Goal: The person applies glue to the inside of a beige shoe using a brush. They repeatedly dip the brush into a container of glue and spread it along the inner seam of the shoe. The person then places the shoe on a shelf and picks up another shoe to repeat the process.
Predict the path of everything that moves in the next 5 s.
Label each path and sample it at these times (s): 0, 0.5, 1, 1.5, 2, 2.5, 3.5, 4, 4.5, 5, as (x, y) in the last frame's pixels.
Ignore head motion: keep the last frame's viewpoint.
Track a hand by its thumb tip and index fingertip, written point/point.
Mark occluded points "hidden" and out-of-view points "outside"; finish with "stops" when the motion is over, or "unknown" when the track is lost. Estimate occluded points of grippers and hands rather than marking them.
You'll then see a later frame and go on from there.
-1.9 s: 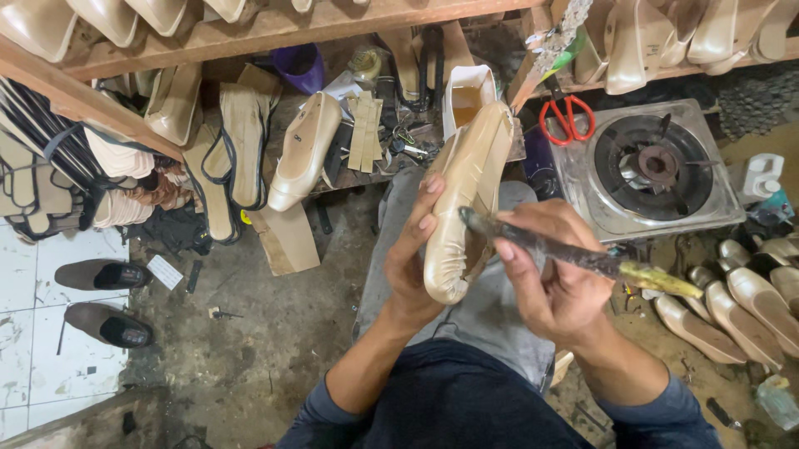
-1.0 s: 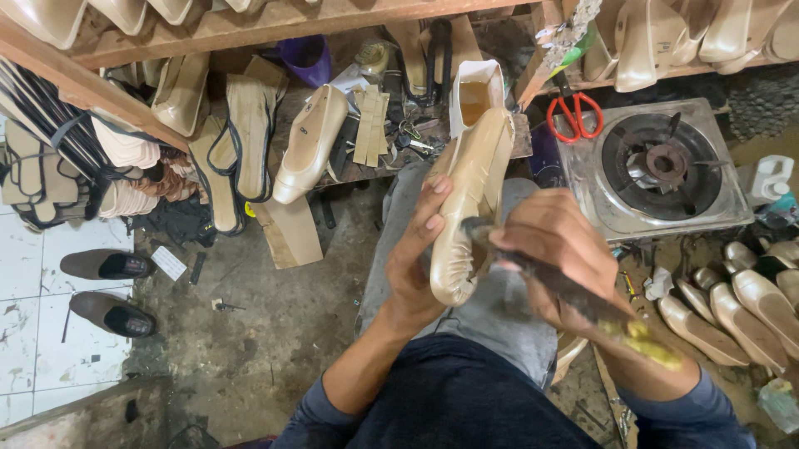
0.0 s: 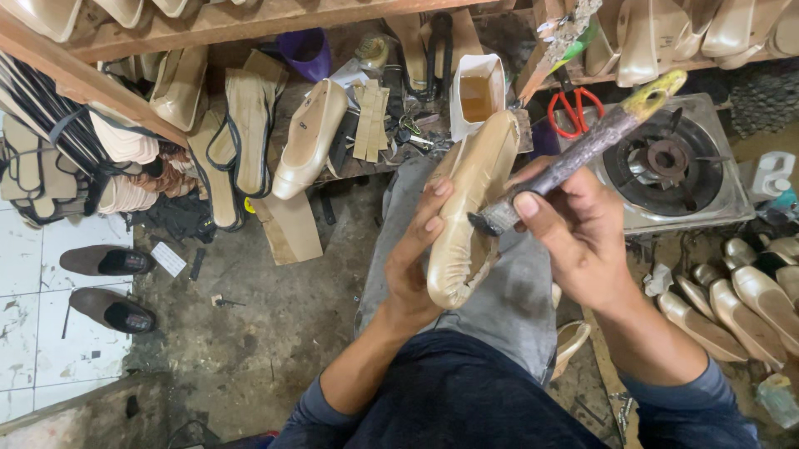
beige flat shoe: (471, 210) (469, 210) (456, 212) (417, 207) (444, 191) (472, 194) (477, 209) (482, 214) (483, 217) (482, 222)
glue brush with yellow-tipped handle: (578, 153) (573, 136) (566, 101) (487, 93) (538, 86) (622, 212) (614, 306) (615, 327) (611, 334) (613, 322)
left hand: (496, 263)/(438, 224) (495, 264)/(438, 225) (487, 262)/(429, 219) (447, 247)/(390, 194) (478, 239)/(416, 189) (502, 256)/(445, 212) (507, 268)/(448, 214) (512, 271)/(453, 213) (512, 272)/(454, 211) (511, 278)/(455, 209)
right hand: (521, 215)/(515, 201) (524, 191)/(518, 184) (519, 140)/(520, 134) (479, 111)/(488, 98) (511, 118)/(518, 115) (525, 220)/(531, 199) (521, 256)/(523, 238) (523, 287)/(519, 258) (515, 284)/(516, 257) (516, 279)/(518, 254)

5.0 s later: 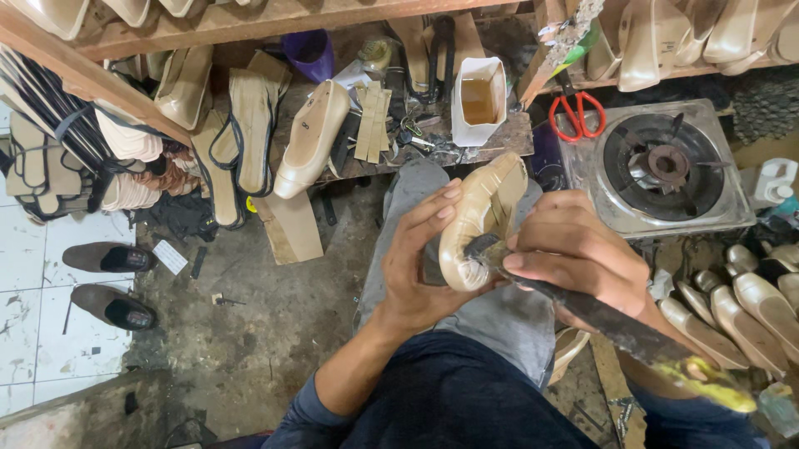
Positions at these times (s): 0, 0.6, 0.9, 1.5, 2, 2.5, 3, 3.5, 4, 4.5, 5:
beige flat shoe: (481, 222) (479, 231) (475, 234) (475, 237) (474, 241) (473, 240) (474, 239) (479, 249) (480, 250) (486, 257) (470, 248)
glue brush with yellow-tipped handle: (608, 323) (590, 319) (585, 320) (578, 317) (580, 322) (576, 324) (550, 340) (608, 277) (563, 326) (574, 307) (617, 93)
left hand: (508, 279)/(453, 209) (504, 288)/(456, 205) (503, 291)/(456, 204) (504, 294)/(461, 201) (504, 295)/(464, 199) (499, 293)/(463, 198) (498, 289)/(464, 196) (497, 299)/(470, 200) (497, 296)/(472, 202) (498, 298)/(471, 202) (437, 252)/(431, 173)
right hand: (513, 278)/(515, 254) (514, 281)/(513, 251) (512, 286)/(508, 256) (512, 283)/(508, 250) (508, 280)/(505, 253) (512, 285)/(508, 255) (504, 292)/(496, 267) (521, 265)/(516, 236) (513, 287)/(500, 249) (509, 279)/(505, 243) (539, 124)/(541, 109)

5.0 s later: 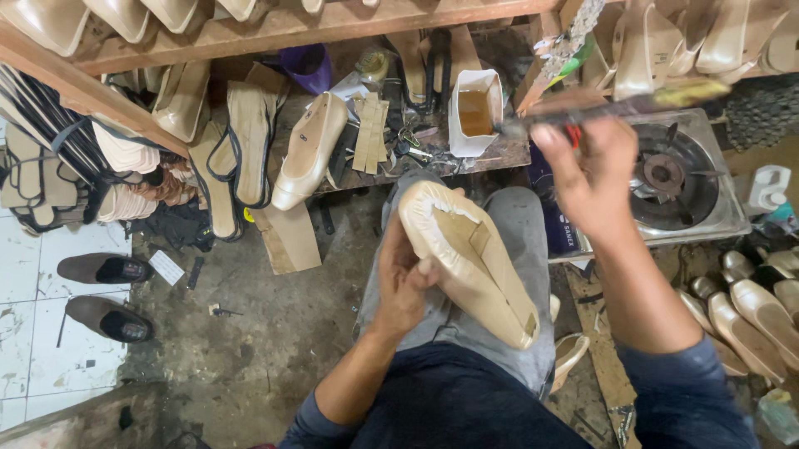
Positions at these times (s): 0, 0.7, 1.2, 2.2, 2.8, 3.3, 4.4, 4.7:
beige flat shoe: (468, 262) (450, 263) (469, 251) (467, 258) (468, 270) (467, 279) (460, 292) (458, 296)
glue brush with yellow-tipped handle: (612, 109) (499, 88) (593, 192) (587, 234) (551, 260) (544, 250) (537, 275) (541, 266)
left hand: (436, 267)/(429, 186) (395, 227)/(423, 183) (431, 223)/(439, 168) (438, 243)/(440, 181) (432, 231)/(446, 180) (429, 223)/(447, 174) (426, 215)/(455, 186) (428, 214)/(457, 195)
right hand: (536, 138)/(537, 123) (492, 117)/(506, 108) (513, 193)/(524, 175) (502, 214)/(514, 197) (497, 227)/(500, 200) (493, 226)/(498, 190) (500, 253)/(490, 218) (505, 250)/(492, 217)

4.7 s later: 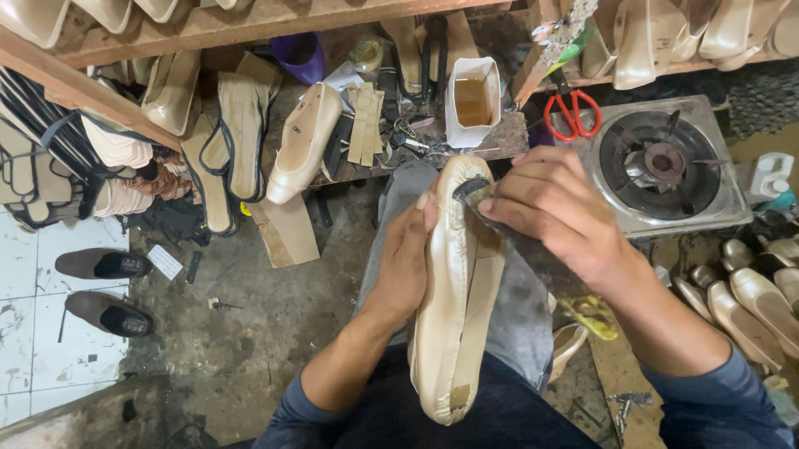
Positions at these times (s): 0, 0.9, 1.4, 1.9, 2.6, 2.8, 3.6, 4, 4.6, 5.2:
beige flat shoe: (454, 289) (450, 296) (446, 298) (449, 292) (450, 294) (450, 291) (448, 289) (447, 290) (441, 276) (425, 236)
glue brush with yellow-tipped handle: (537, 259) (533, 275) (519, 330) (562, 153) (552, 139) (549, 135) (541, 206) (530, 267) (523, 168) (486, 82)
left hand: (422, 206)/(452, 187) (428, 195)/(460, 206) (426, 195)/(463, 204) (436, 205)/(465, 189) (441, 208)/(467, 181) (442, 205)/(465, 181) (433, 200)/(458, 187) (431, 200)/(458, 199) (401, 183)/(445, 187) (388, 211)/(421, 208)
right hand: (500, 244)/(487, 210) (499, 257)/(485, 224) (488, 280)/(476, 261) (509, 218)/(506, 204) (507, 205)/(507, 198) (509, 200)/(505, 187) (496, 211)/(490, 186) (493, 248)/(480, 215) (495, 189)/(487, 180) (479, 109)/(493, 99)

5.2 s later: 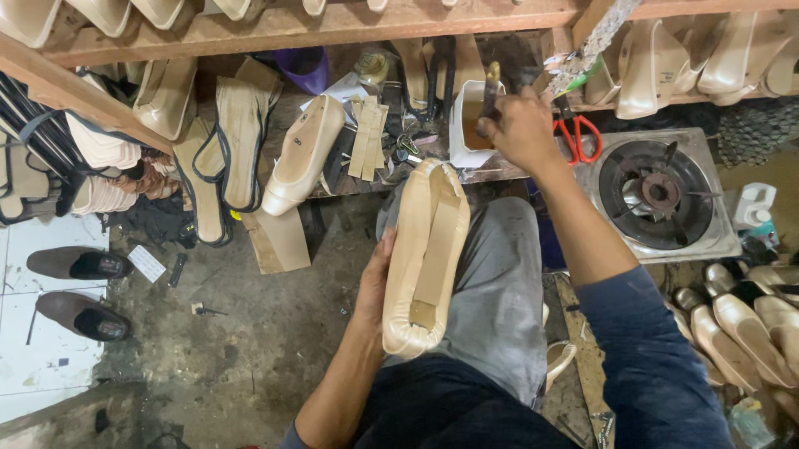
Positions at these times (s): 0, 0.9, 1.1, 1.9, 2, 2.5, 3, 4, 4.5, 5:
beige flat shoe: (426, 258) (450, 281) (451, 290) (455, 295) (455, 294) (456, 290) (455, 282) (453, 268) (449, 257) (423, 234)
glue brush with yellow-tipped handle: (491, 102) (562, 211) (566, 216) (578, 276) (576, 289) (569, 288) (561, 304) (548, 354) (524, 398) (493, 113)
left hand: (390, 231)/(423, 228) (431, 262)/(440, 216) (432, 273)/(441, 224) (433, 275)/(447, 226) (434, 271)/(448, 224) (437, 269)/(449, 220) (433, 254)/(445, 216) (426, 248)/(437, 205) (421, 236)/(430, 203) (373, 247)/(412, 233)
right hand: (482, 128)/(497, 119) (506, 224)/(506, 208) (512, 234)/(514, 216) (522, 253)/(523, 240) (524, 257)/(525, 244) (530, 267)/(522, 234) (514, 274)/(512, 245) (511, 308)/(498, 279) (494, 346)/(481, 320) (482, 131)/(497, 124)

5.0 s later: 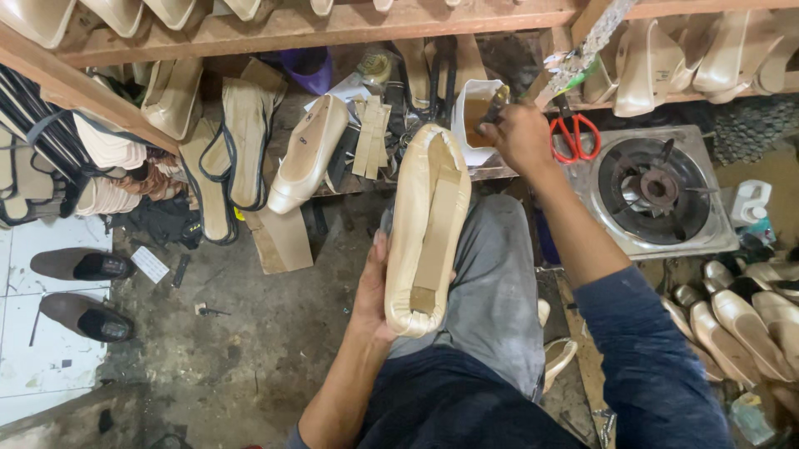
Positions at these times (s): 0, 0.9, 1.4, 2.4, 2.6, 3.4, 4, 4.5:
beige flat shoe: (427, 229) (451, 210) (459, 221) (456, 215) (456, 212) (451, 212) (411, 235) (437, 233)
glue brush with yellow-tipped handle: (493, 112) (552, 220) (570, 214) (582, 241) (567, 258) (551, 341) (486, 112) (576, 104)
left hand: (378, 242)/(416, 229) (422, 230)/(424, 189) (433, 249)/(430, 194) (431, 240)/(427, 190) (430, 236)/(426, 188) (423, 232)/(422, 189) (372, 296)/(372, 229) (419, 273)/(405, 233)
right hand: (483, 130)/(497, 124) (496, 223)/(499, 209) (511, 232)/(514, 218) (512, 250)/(516, 234) (504, 267)/(502, 247) (504, 335)/(491, 314) (481, 129)/(493, 118) (538, 146)/(536, 143)

